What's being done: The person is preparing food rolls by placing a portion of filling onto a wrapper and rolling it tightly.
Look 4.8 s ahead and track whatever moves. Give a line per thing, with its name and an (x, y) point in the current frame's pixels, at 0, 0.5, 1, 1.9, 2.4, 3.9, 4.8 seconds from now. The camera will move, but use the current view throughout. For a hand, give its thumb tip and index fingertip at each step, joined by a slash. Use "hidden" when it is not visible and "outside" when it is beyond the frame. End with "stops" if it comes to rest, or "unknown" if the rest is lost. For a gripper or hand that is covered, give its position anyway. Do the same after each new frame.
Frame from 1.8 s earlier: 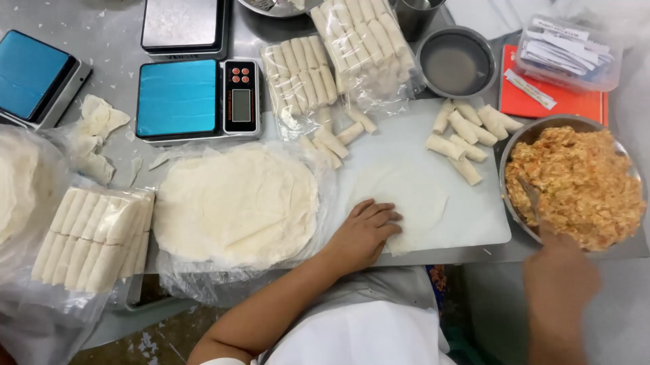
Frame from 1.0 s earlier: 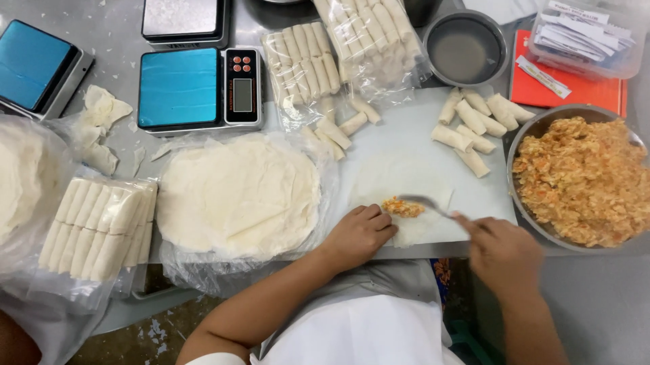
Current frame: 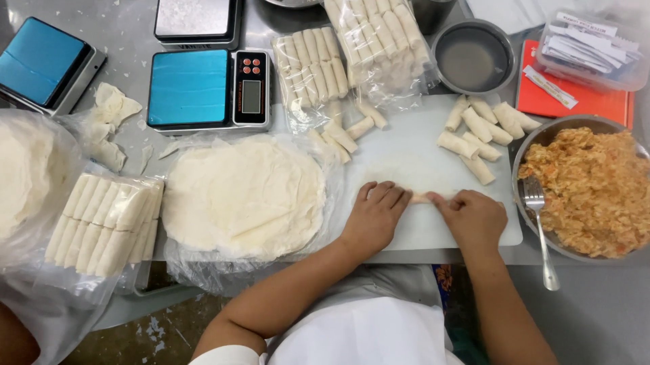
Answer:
spring roll wrapper: (419, 193) (394, 188) (398, 186) (399, 185) (399, 183) (400, 177) (446, 161)
left hand: (397, 209)/(409, 195) (371, 211)/(382, 197) (395, 235)/(403, 201) (383, 196)/(395, 194) (386, 196)/(390, 183) (389, 188)/(389, 156) (273, 208)/(269, 188)
right hand: (431, 199)/(454, 212) (402, 214)/(397, 209) (446, 96)/(466, 85) (406, 200)/(406, 196) (400, 203)/(403, 185) (394, 198)/(406, 158) (307, 235)/(301, 203)

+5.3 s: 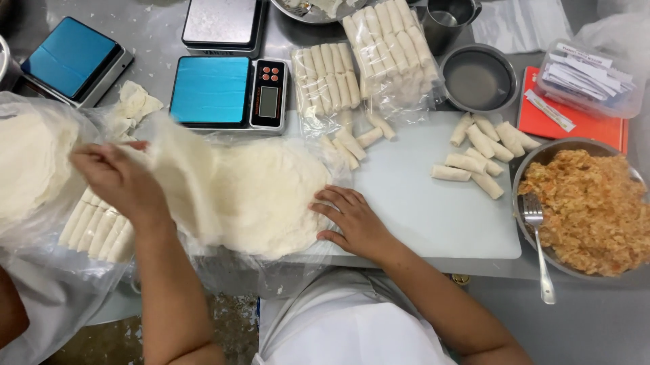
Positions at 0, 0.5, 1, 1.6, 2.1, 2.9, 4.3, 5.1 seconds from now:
metal fork: (538, 243) (538, 243) (538, 243) (538, 243) (545, 236) (541, 228) (536, 213) (536, 234)
spring roll wrapper: (188, 177) (269, 187) (238, 171) (419, 194) (414, 209) (414, 212) (420, 199) (400, 190)
left hand: (101, 154)/(110, 152) (276, 156)/(270, 153) (224, 128)/(216, 122) (393, 215)/(404, 207) (394, 240)/(407, 219) (392, 239)/(404, 217) (398, 215)/(420, 198) (377, 212)/(388, 191)
right hand: (317, 235)/(311, 207) (275, 248)/(268, 212) (292, 247)/(294, 179) (448, 203)/(446, 199) (558, 274)/(557, 256) (553, 267)/(538, 262) (536, 246)/(545, 226) (408, 213)/(408, 208)

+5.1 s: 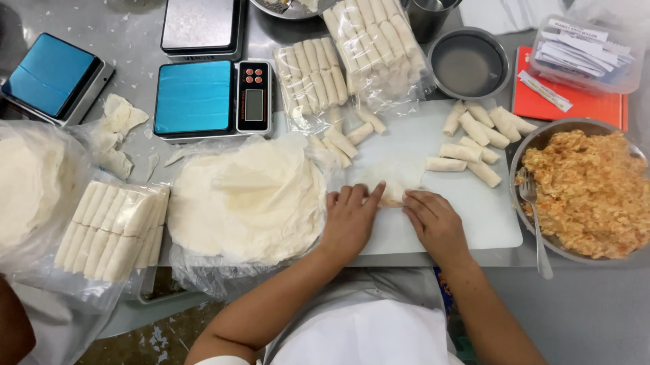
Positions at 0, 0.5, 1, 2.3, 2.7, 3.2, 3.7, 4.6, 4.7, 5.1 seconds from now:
spring roll wrapper: (394, 185) (402, 178) (397, 180) (403, 176) (401, 172) (400, 177) (400, 177) (406, 179) (404, 180) (415, 186)
left hand: (373, 208)/(382, 186) (393, 226)/(411, 196) (398, 234)/(405, 199) (382, 194)/(393, 187) (380, 195)/(392, 184) (386, 198)/(394, 183) (382, 190)/(394, 177) (374, 182)/(390, 174) (380, 190)/(394, 174) (359, 186)/(357, 174)
right hand: (405, 207)/(404, 202) (425, 170)/(438, 152) (398, 182)/(407, 149) (411, 173)/(420, 156) (435, 102)/(453, 85) (393, 178)/(398, 144) (407, 198)/(408, 185) (410, 186)/(411, 174) (411, 186)/(410, 176) (414, 195)/(414, 182)

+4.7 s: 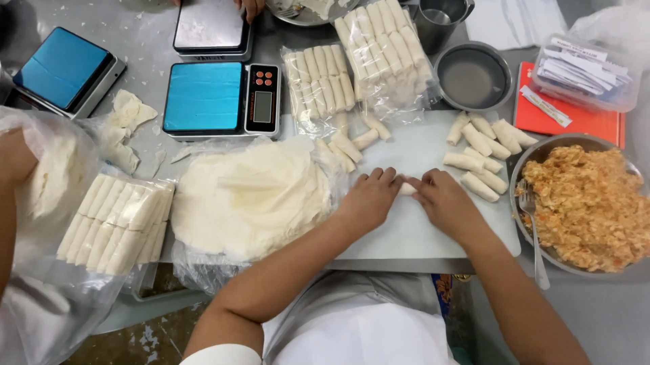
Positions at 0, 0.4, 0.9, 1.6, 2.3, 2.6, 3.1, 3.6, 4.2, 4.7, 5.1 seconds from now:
spring roll wrapper: (407, 188) (419, 193) (414, 159) stops
spring roll wrapper: hidden (262, 188) (266, 186) (301, 200) (296, 197) (300, 194) (319, 195) (317, 194) (248, 202) (149, 210) (370, 233)
left hand: (383, 197)/(397, 181) (363, 191)/(361, 179) (288, 180)/(288, 176) (270, 220)/(267, 188) (315, 212)/(317, 199) (328, 204)/(331, 201) (309, 197)/(310, 202) (300, 207)/(304, 192) (167, 205)/(171, 207) (120, 212)/(134, 215) (360, 233)/(360, 199)
right hand: (413, 194)/(412, 184) (416, 203)/(416, 190) (377, 191)/(379, 173) (336, 190)/(335, 178) (340, 201)/(338, 197) (337, 208)/(336, 204) (347, 190)/(348, 190) (353, 187)/(353, 178) (344, 188)/(349, 186) (315, 223)/(304, 183) (388, 210)/(387, 205)

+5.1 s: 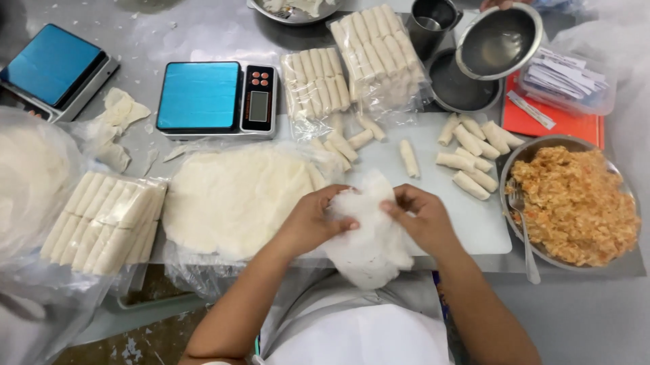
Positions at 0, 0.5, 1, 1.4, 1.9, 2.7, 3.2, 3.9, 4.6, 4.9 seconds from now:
spring roll wrapper: (368, 228) (378, 214) (381, 224) (374, 219) (379, 227) (386, 230) (393, 231) (431, 197) (402, 222) (406, 222)
left hand: (358, 228)/(357, 195) (366, 207)/(374, 191) (364, 216)/(362, 195) (385, 232)/(374, 213) (378, 234)/(369, 213) (384, 228)/(370, 233) (385, 225)/(386, 236) (383, 201)/(395, 194) (389, 239)/(394, 212) (391, 247)/(396, 214)
right hand: (385, 206)/(384, 201) (400, 224)/(413, 196) (416, 223)/(408, 224) (390, 236)/(396, 226) (407, 221)/(409, 228) (410, 233)/(414, 214) (398, 230)/(412, 219) (463, 215)/(474, 217) (436, 217)/(437, 217) (494, 229)/(513, 252)

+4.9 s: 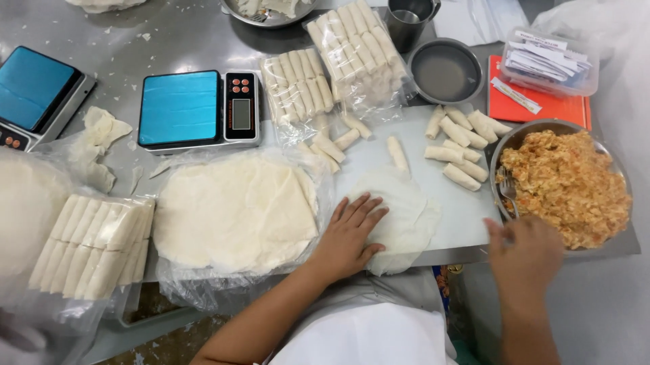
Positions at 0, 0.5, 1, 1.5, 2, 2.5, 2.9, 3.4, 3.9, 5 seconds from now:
metal fork: (512, 201) (548, 223) (506, 221) (447, 252) (525, 217) (517, 225) stops
spring roll wrapper: (396, 218) (396, 216) (393, 216) (391, 217) (399, 197) (400, 205) (382, 196) stops
portion of orange filling: hidden hidden (482, 204) (392, 227) (395, 207) hidden hidden hidden hidden hidden
left hand: (383, 244)/(386, 211) (389, 261)/(388, 255) (381, 253)/(388, 251) (372, 255)/(376, 256) (379, 193)/(375, 170) (386, 225)/(395, 220) (376, 224)/(375, 214) (389, 244)/(398, 210) (385, 240)/(393, 210) (367, 204)/(376, 202)
right hand: (485, 218)/(506, 239) (579, 280)/(567, 247) (522, 245)/(514, 231) (466, 264)/(452, 251) (545, 248)/(540, 226) (410, 223)/(420, 219) (388, 219)/(390, 218) (388, 163)/(411, 146) (397, 144)/(406, 123) (390, 203)/(395, 197)

